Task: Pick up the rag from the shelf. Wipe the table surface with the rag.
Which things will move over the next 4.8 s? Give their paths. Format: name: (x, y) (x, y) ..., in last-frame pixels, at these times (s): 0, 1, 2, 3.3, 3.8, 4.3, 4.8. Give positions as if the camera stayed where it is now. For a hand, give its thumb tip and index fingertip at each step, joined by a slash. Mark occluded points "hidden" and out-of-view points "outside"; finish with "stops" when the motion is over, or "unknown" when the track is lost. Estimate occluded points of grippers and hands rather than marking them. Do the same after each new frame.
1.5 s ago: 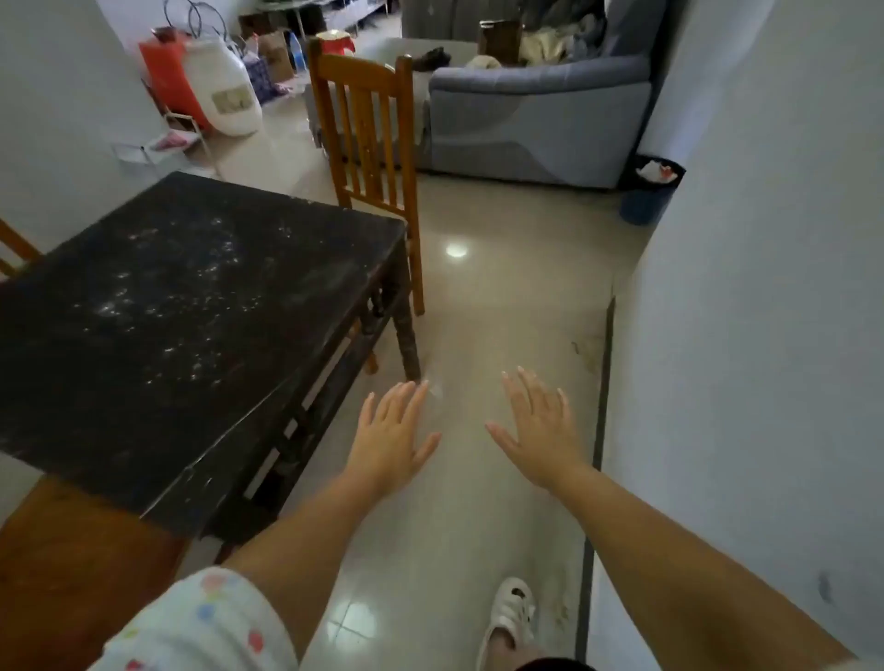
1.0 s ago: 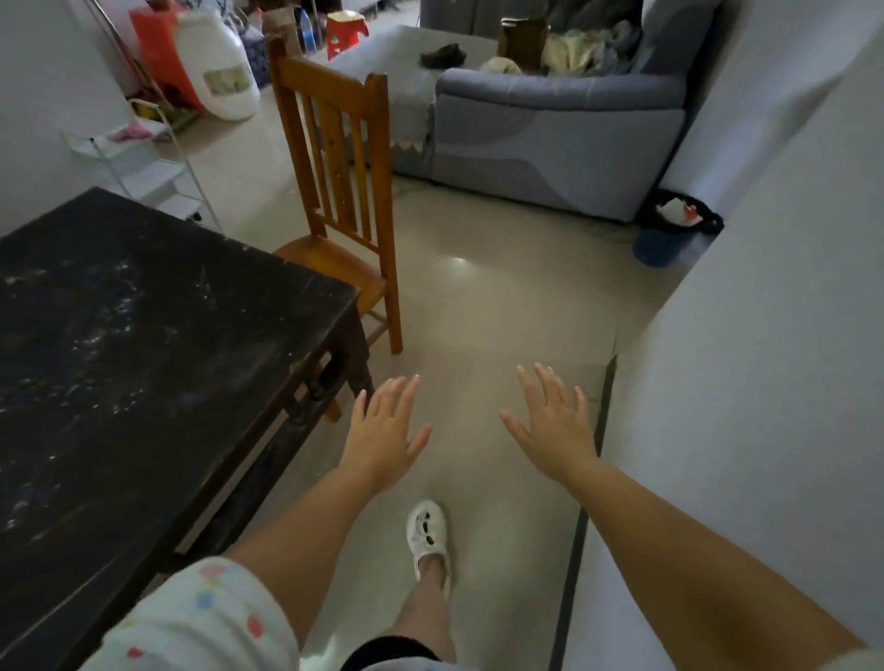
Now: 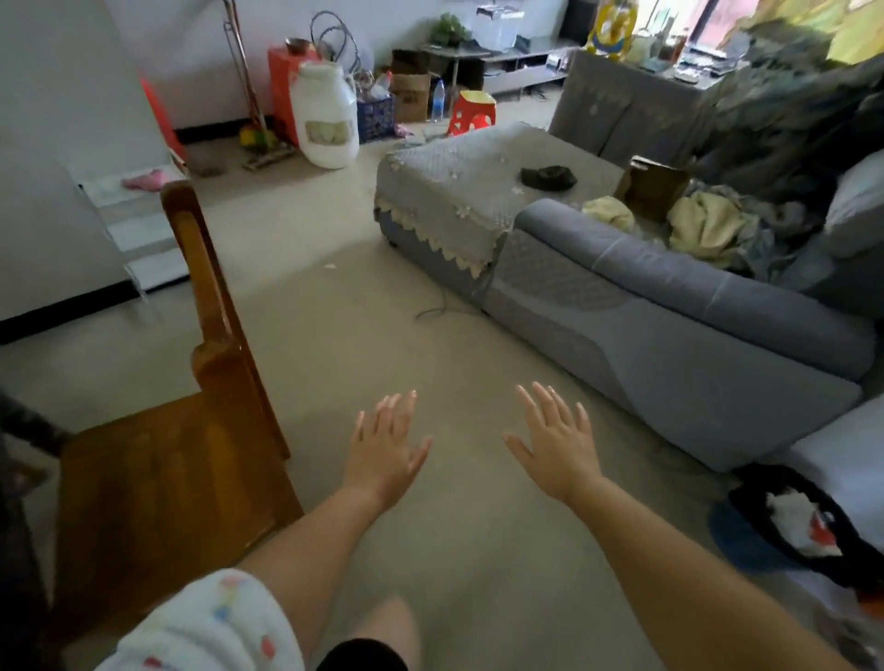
pink rag: (146, 181) (146, 181) (146, 181) (84, 105) (42, 117) (197, 197) (334, 263)
left hand: (426, 438)/(408, 386) (286, 179)/(265, 187) (118, 131)/(101, 139) (78, 124)/(66, 136) (82, 153)/(54, 167) (265, 202)/(275, 230) (397, 259)/(402, 276)
right hand: (506, 428)/(521, 383) (328, 153)/(322, 147) (134, 112)/(133, 120) (90, 102)/(91, 109) (48, 115)/(42, 121) (195, 193)/(188, 196) (324, 257)/(327, 266)

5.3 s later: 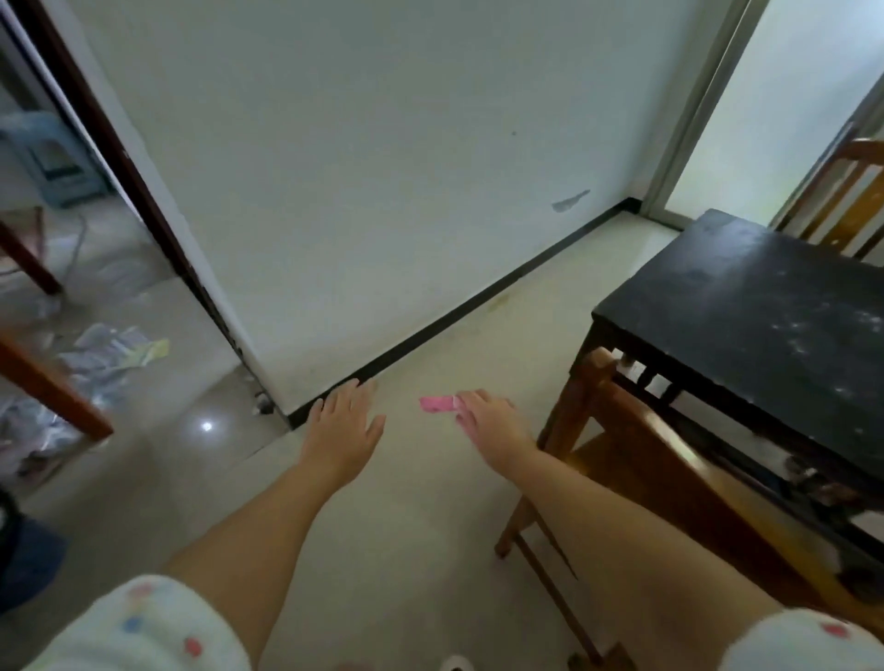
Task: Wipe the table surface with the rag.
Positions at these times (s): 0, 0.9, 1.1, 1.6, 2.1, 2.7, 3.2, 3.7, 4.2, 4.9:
pink rag: (441, 405) (561, 241) (606, 225) (717, 243) (846, 320) (846, 369) outside outside (827, 334) (816, 297)
left hand: (381, 412)/(365, 379) (507, 213)/(513, 201) (551, 201)/(560, 189) (682, 214)/(703, 210) (796, 304)/(829, 312) (845, 330)/(867, 347) (845, 332)/(866, 348) (845, 332)/(866, 347) (848, 330)/(870, 347) (870, 290)/outside
right hand: (460, 411)/(457, 400) (555, 241)/(553, 238) (605, 226)/(596, 225) (714, 244)/(709, 244) (849, 322)/(866, 316) (824, 365)/(851, 373) outside outside (806, 340)/(831, 329) (806, 306)/(825, 294)

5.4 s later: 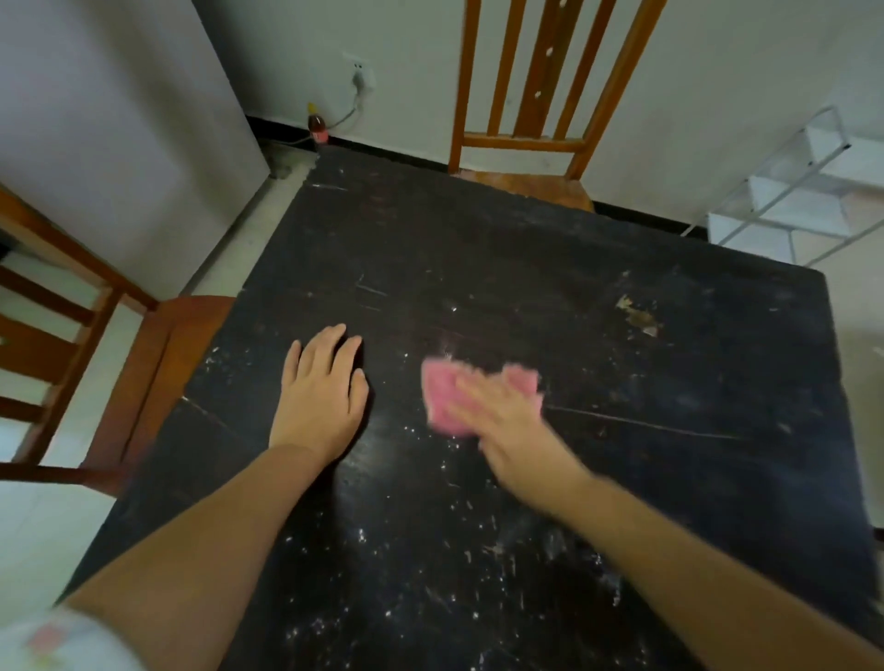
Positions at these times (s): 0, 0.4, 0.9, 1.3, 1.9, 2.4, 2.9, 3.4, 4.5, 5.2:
pink rag: (467, 394) (540, 213) (407, 459) (378, 320) (337, 170) (265, 232) (238, 562) (339, 544) (499, 310) (575, 316)
left hand: (357, 369)/(349, 340) (358, 367)/(350, 340) (349, 373)/(351, 338) (243, 390)/(243, 360) (251, 388)/(248, 356) (144, 485)/(133, 445) (150, 417)/(182, 401) (245, 389)/(237, 361) (316, 403)/(295, 359) (318, 406)/(297, 365)
right hand: (496, 429)/(450, 391) (552, 228)/(541, 194) (421, 476)/(388, 474) (398, 352)/(364, 318) (340, 192)/(324, 164) (286, 229)/(258, 204) (255, 539)/(210, 539) (355, 607)/(298, 571) (513, 299)/(495, 278) (597, 347)/(574, 306)

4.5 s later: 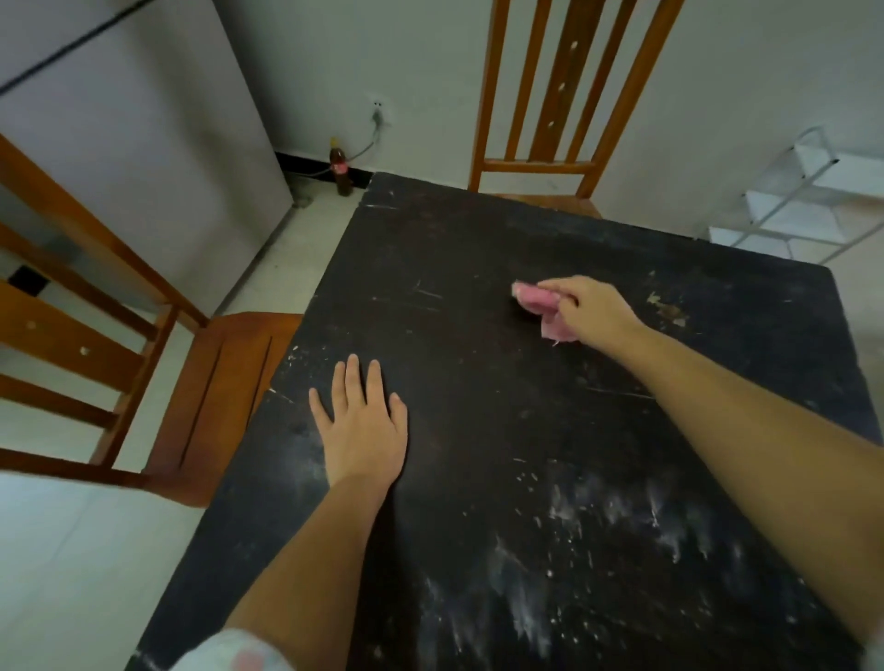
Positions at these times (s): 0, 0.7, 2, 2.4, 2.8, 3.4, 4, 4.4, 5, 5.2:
pink rag: (544, 306) (612, 309) (738, 365) (757, 542) (770, 552) (838, 563) (855, 525) outside outside outside
left hand: (390, 390)/(368, 353) (391, 393)/(369, 358) (563, 426)/(555, 390) (563, 426)/(555, 390) (561, 427)/(556, 392) (560, 427)/(555, 391) outside/(611, 633) outside outside outside
right hand: (558, 295)/(539, 277) (635, 335)/(610, 300) (746, 392)/(714, 346) (804, 577)/(756, 545) (804, 605)/(739, 543) (860, 603)/(825, 530) (868, 565)/(851, 503) outside outside outside

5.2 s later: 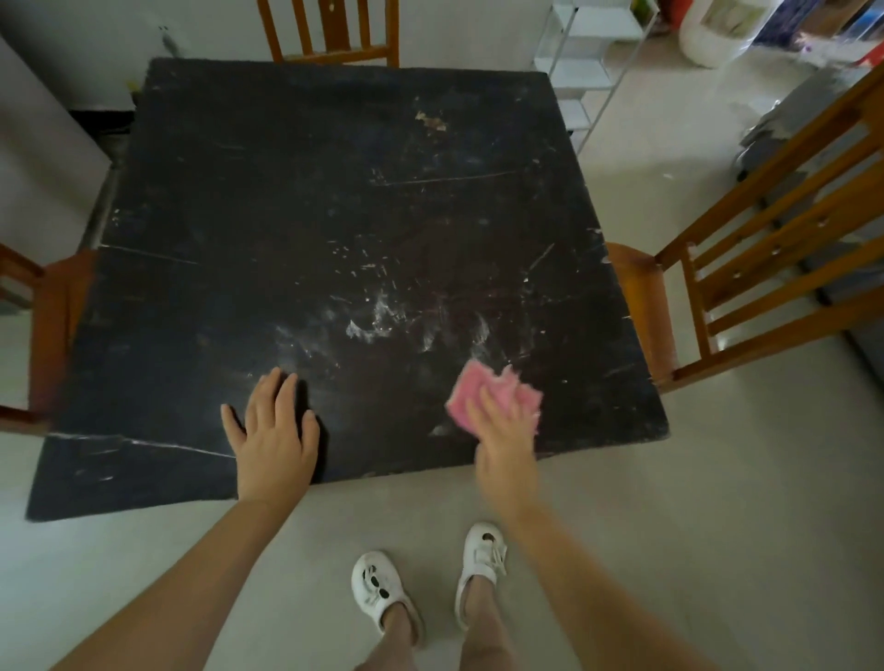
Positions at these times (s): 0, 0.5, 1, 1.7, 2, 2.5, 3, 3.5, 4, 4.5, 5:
pink rag: (490, 398) (570, 277) (453, 289) (365, 370) (343, 297) (310, 240) (197, 367) (94, 471) (169, 417) (255, 315) (468, 409)
left hand: (307, 409)/(291, 381) (308, 406)/(290, 383) (305, 404)/(286, 383) (212, 410)/(193, 391) (217, 408)/(193, 383) (208, 409)/(185, 384) (67, 468)/(40, 451) outside/(39, 453) (51, 413)/(67, 397) (194, 419)/(169, 388) (278, 421)/(256, 391)
right hand: (493, 435)/(475, 388) (553, 302)/(554, 262) (480, 313)/(454, 275) (394, 384)/(353, 366) (367, 321)/(336, 300) (326, 257)/(298, 232) (244, 372)/(186, 360) (129, 481)/(78, 484) (210, 431)/(150, 429) (288, 326)/(251, 300) (472, 451)/(455, 401)

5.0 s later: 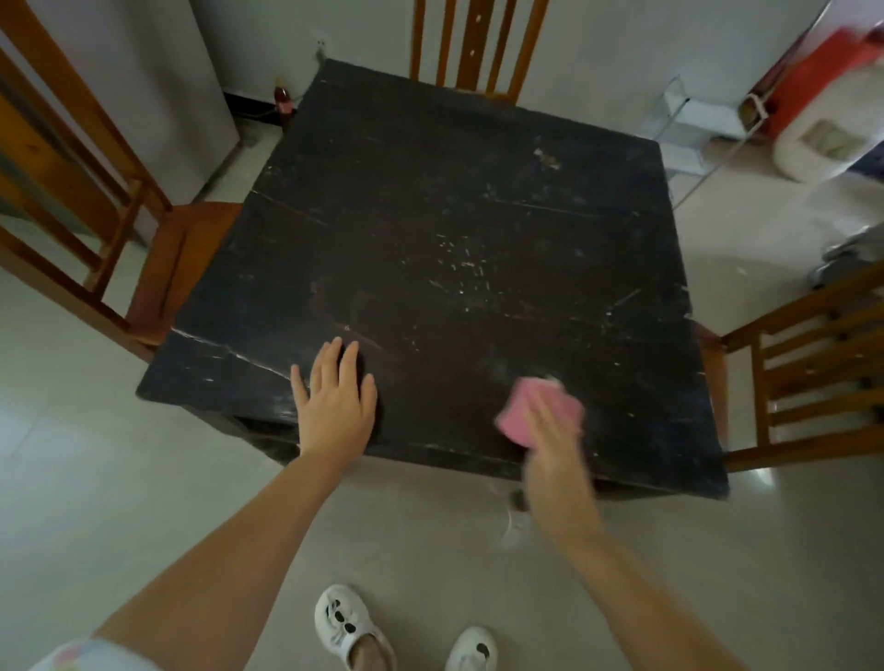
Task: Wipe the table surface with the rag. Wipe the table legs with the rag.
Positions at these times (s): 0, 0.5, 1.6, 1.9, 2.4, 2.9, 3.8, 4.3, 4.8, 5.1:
pink rag: (536, 411) (668, 454) (689, 474) (766, 558) (661, 592) (565, 504) (538, 513) (549, 510) (538, 487) (527, 491)
left hand: (364, 372)/(350, 341) (449, 391)/(431, 360) (444, 382)/(422, 358) (534, 469)/(521, 437) (574, 535)/(575, 514) (594, 499)/(596, 468) (594, 494)/(599, 458) (594, 493)/(598, 457) (588, 487)/(601, 465) (588, 487)/(599, 463)
right hand: (530, 452)/(525, 400) (659, 484)/(661, 436) (699, 521)/(677, 463) (769, 575)/(752, 533) (672, 581)/(666, 572) (578, 501)/(580, 485) (561, 502)/(550, 494) (564, 508)/(552, 498) (536, 501)/(530, 482) (525, 522)/(525, 499)

